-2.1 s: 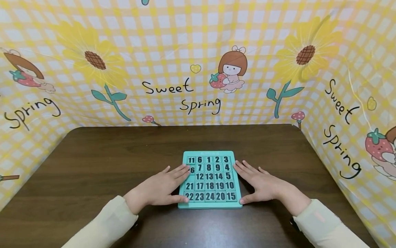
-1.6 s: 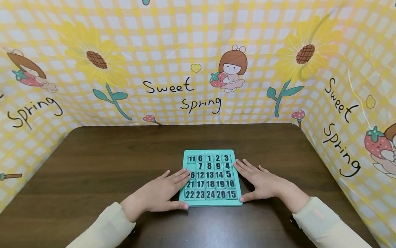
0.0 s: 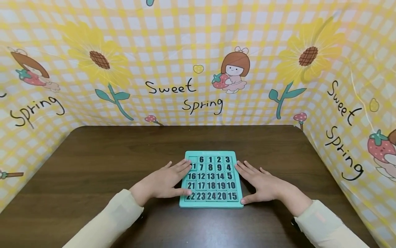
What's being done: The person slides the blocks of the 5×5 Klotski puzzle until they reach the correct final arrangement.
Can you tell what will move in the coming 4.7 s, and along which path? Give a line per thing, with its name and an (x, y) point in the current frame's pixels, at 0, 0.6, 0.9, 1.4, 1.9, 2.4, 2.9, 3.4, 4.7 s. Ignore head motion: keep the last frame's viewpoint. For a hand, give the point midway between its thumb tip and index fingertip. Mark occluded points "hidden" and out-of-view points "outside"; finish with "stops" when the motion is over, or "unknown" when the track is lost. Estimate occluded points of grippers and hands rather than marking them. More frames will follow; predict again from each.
teal number tile 6: (201, 160) (201, 160) (200, 160) (196, 160) (192, 160) hidden hidden hidden hidden
teal number tile 1: (210, 160) (210, 160) (210, 160) (210, 160) (210, 160) (210, 160) (206, 160) (201, 160) hidden
left hand: (186, 177) (192, 177) (197, 173) unknown

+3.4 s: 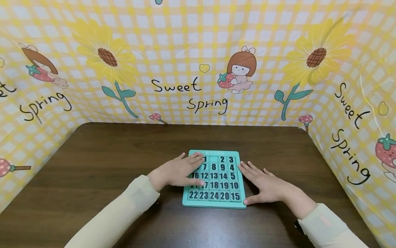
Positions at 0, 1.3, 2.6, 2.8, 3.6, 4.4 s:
teal number tile 2: (222, 159) (218, 160) hidden hidden (214, 159) (214, 159)
teal number tile 3: (231, 160) (231, 160) hidden hidden (223, 160) (223, 160)
left hand: (199, 169) (212, 168) unknown

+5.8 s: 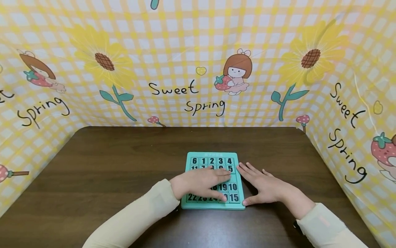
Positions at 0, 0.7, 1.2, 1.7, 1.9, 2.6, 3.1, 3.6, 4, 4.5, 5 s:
teal number tile 10: (233, 187) (233, 187) (232, 182) (232, 178) stops
teal number tile 15: (234, 198) (234, 198) (234, 198) (234, 198) (234, 198) (234, 198) (234, 195) (233, 187) stops
teal number tile 20: (224, 198) (224, 198) (224, 198) (224, 198) (224, 198) (224, 198) (224, 198) (224, 198) (224, 198) (226, 197) (234, 198)
left hand: (222, 186) (223, 200) (222, 196) unknown

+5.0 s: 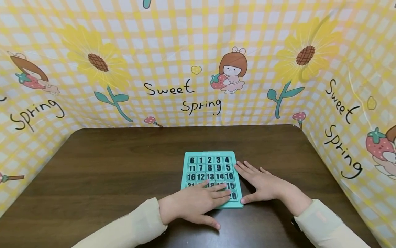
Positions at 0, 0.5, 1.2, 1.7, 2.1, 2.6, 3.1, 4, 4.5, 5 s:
teal number tile 24: (211, 197) (211, 197) (215, 197) (222, 196) stops
teal number tile 23: hidden hidden hidden hidden (201, 197) (203, 196) (211, 196) stops
left hand: (220, 209) (202, 204) (206, 210) (213, 209) (195, 207) (193, 209) (200, 208) (187, 208) (185, 197) unknown

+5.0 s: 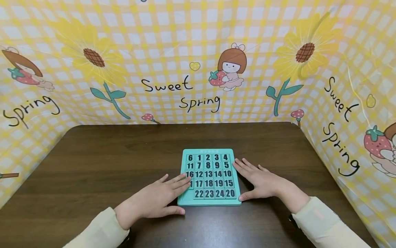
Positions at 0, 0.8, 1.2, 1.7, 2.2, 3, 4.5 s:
teal number tile 16: (189, 174) (189, 174) (190, 174) (189, 178) (189, 184) stops
teal number tile 11: (190, 166) (190, 166) (190, 166) (190, 166) (190, 166) hidden (190, 175)

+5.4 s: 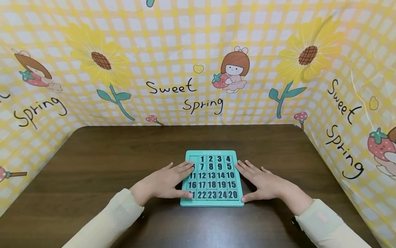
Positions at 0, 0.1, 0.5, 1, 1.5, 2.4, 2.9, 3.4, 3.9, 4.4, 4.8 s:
teal number tile 1: (202, 159) (202, 159) (199, 159) (194, 159) stops
teal number tile 3: (220, 159) (220, 159) (220, 159) (220, 159) (220, 159) (220, 159) (220, 159) (217, 159) (214, 159) (211, 158) hidden

